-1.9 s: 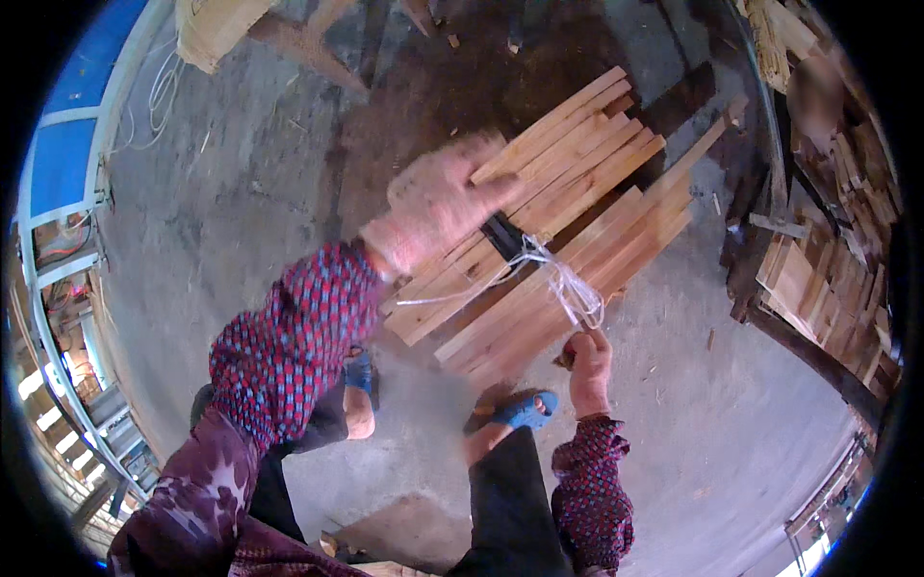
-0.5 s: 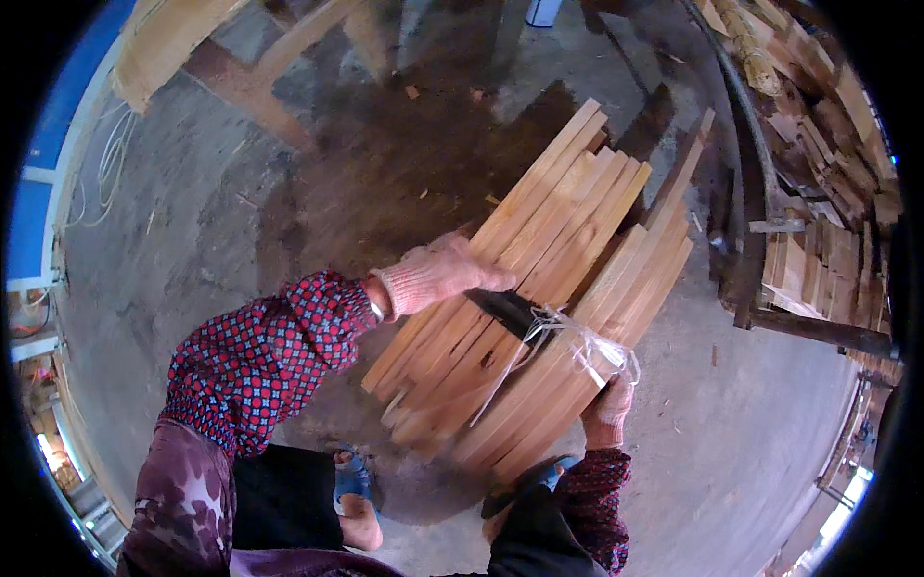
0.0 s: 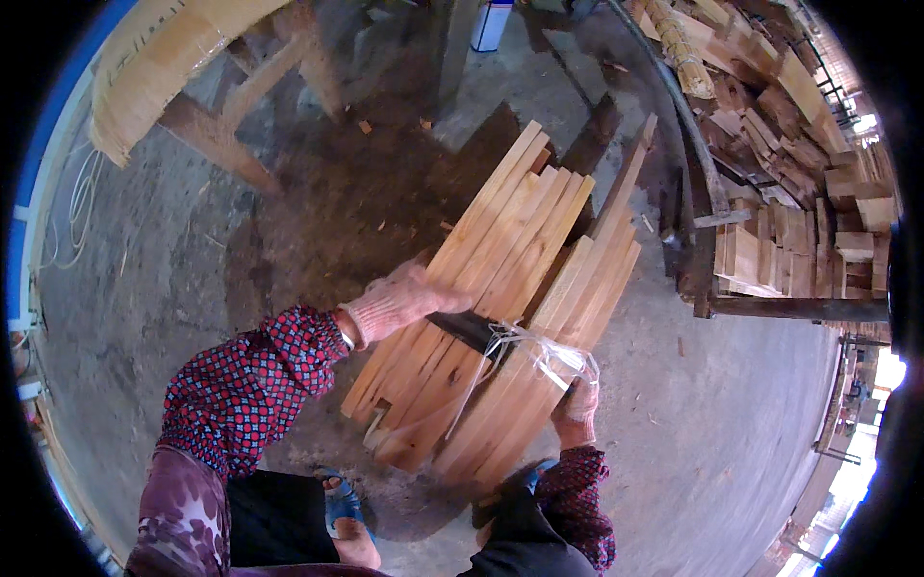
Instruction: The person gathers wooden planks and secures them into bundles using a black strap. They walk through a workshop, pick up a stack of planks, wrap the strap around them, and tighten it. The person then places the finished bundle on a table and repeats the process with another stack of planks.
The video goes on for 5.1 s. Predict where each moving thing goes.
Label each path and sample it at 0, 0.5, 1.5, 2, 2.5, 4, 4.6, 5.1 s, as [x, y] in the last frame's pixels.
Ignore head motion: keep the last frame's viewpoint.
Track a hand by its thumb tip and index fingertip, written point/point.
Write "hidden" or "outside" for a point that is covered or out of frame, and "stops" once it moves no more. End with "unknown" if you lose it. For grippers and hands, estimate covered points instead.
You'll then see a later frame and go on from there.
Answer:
bundle of wooden planks tied with white string: [552, 358] [545, 351] [534, 487] outside hidden hidden [804, 28] hidden
small red marking crayon: hidden hidden hidden hidden hidden [875, 194] [853, 207] [798, 234]
left hand: [465, 307]/[445, 290] [540, 379]/[530, 309] [533, 527]/[495, 458] unknown
right hand: [580, 361]/[565, 348] [565, 356]/[552, 347] [554, 500]/[547, 519] unknown

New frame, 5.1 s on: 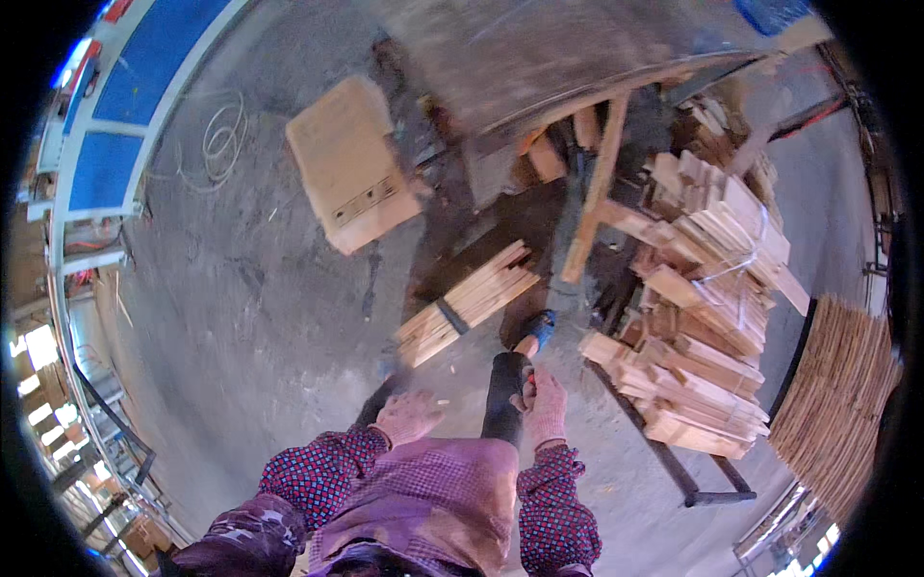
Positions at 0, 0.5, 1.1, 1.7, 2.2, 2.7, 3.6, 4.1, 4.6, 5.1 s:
bundle of wooden planks with black strap: [456, 313] [456, 313] [456, 313] [441, 319] [435, 302] [421, 335] stops
small red marking crayon: [530, 379] [472, 358] [507, 379] [502, 313] [481, 328] [460, 343] [446, 311] [441, 308] [450, 305] [447, 291]
left hand: [430, 451]/[428, 435] [379, 410]/[369, 385] [463, 392]/[445, 354] [428, 332]/[427, 298] [437, 288]/[427, 284] [422, 326]/[405, 304] [428, 354]/[405, 323] stops
right hand: [532, 392]/[523, 398] [470, 362]/[471, 354] [507, 379]/[505, 379] [502, 317]/[502, 311] [465, 306]/[460, 301] [459, 349]/[457, 344] [449, 313]/[449, 305] [442, 310]/[444, 302] [451, 308]/[453, 301] [447, 293]/[452, 286]

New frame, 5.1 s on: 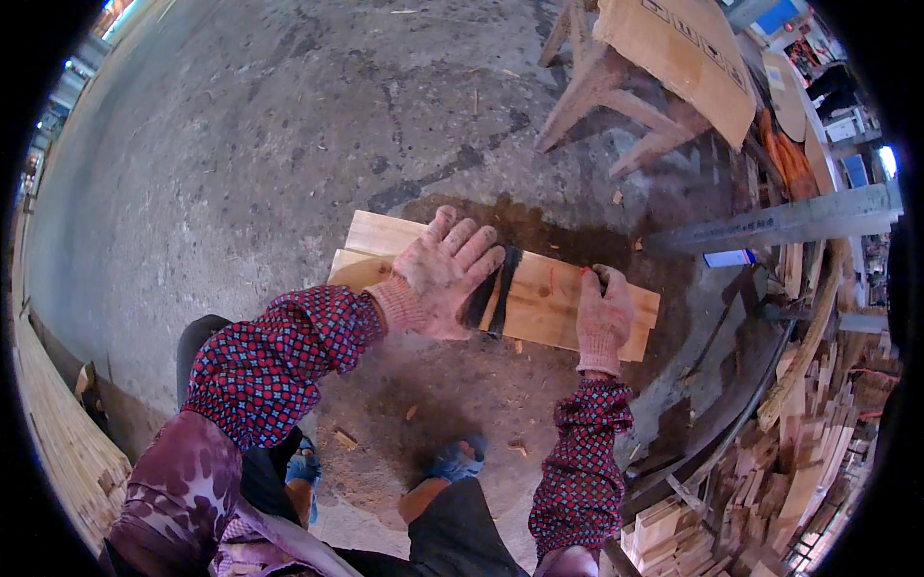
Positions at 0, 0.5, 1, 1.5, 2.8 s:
small red marking crayon: [588, 270] [587, 271] [582, 294] [619, 313] hidden
left hand: [471, 329]/[497, 249] [475, 329]/[500, 248] [473, 330]/[498, 249] [478, 333]/[501, 250] [432, 480]/[435, 375]
right hand: [591, 273]/[599, 270] [586, 276]/[594, 271] [583, 297]/[589, 295] [619, 317]/[615, 315] [543, 548]/[537, 523]

